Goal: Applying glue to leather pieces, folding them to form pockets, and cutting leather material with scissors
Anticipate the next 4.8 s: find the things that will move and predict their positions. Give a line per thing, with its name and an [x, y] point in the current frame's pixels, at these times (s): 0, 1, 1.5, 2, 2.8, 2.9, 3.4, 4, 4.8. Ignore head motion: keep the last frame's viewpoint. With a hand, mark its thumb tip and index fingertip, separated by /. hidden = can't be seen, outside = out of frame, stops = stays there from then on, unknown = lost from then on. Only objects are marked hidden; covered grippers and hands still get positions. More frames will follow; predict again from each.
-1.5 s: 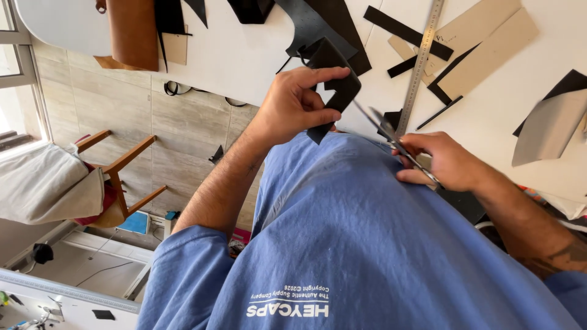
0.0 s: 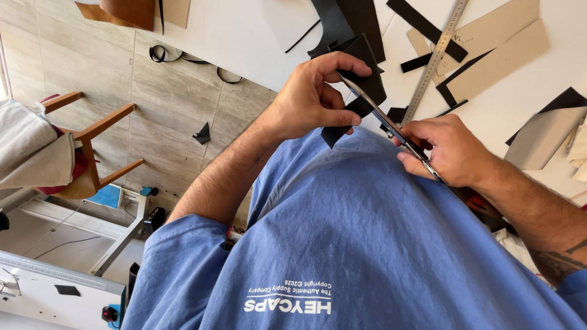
metal scissors: [394, 130] [393, 122] [488, 122] [481, 133] stops
narrow black leather strip: [345, 122] [338, 120] [275, 17] [316, 112] [376, 98] [379, 98] [375, 100] [370, 90] [386, 78]
wide black leather rectangle: [363, 62] [353, 56] [323, 72] [323, 72] [323, 72] [325, 73] [349, 92] [351, 86] [357, 77]
large irregular black leather scrap: [332, 23] [332, 24] outside outside stops
left hand: [362, 124]/[366, 74] [354, 119]/[357, 69] outside [325, 80]/[324, 56] [317, 79]/[307, 59] [317, 81]/[312, 66] [340, 97]/[337, 56] [342, 94]/[345, 53] [362, 80]/[362, 57]
right hand: [401, 156]/[397, 146] [404, 146]/[400, 139] [468, 128]/[486, 129] [436, 119]/[445, 112] [377, 102]/[378, 97] [379, 104]/[381, 99] [377, 104]/[379, 98] [370, 96]/[374, 89] [403, 81]/[399, 78]

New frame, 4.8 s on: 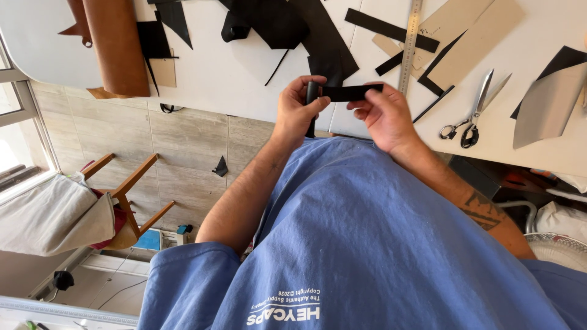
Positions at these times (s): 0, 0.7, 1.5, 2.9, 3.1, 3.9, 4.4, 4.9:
narrow black leather strip: [351, 93] [345, 93] [335, 101] [318, 112] [306, 120] hidden hidden hidden
wide black leather rectangle: [312, 105] [308, 101] [316, 103] [296, 115] [278, 126] [215, 238] [146, 323] outside
left hand: [329, 100]/[323, 80] [316, 93]/[311, 64] [331, 105]/[314, 71] [316, 115]/[307, 79] [305, 125]/[289, 88] [225, 220]/[199, 212] [163, 288]/[151, 291] [140, 308]/[143, 314]
right hand: [367, 92]/[364, 90] [345, 98]/[346, 90] [330, 107]/[333, 98] [311, 108]/[318, 99] [300, 114]/[306, 105] [241, 192]/[243, 188] [150, 215]/[164, 212] [78, 242]/[83, 236]

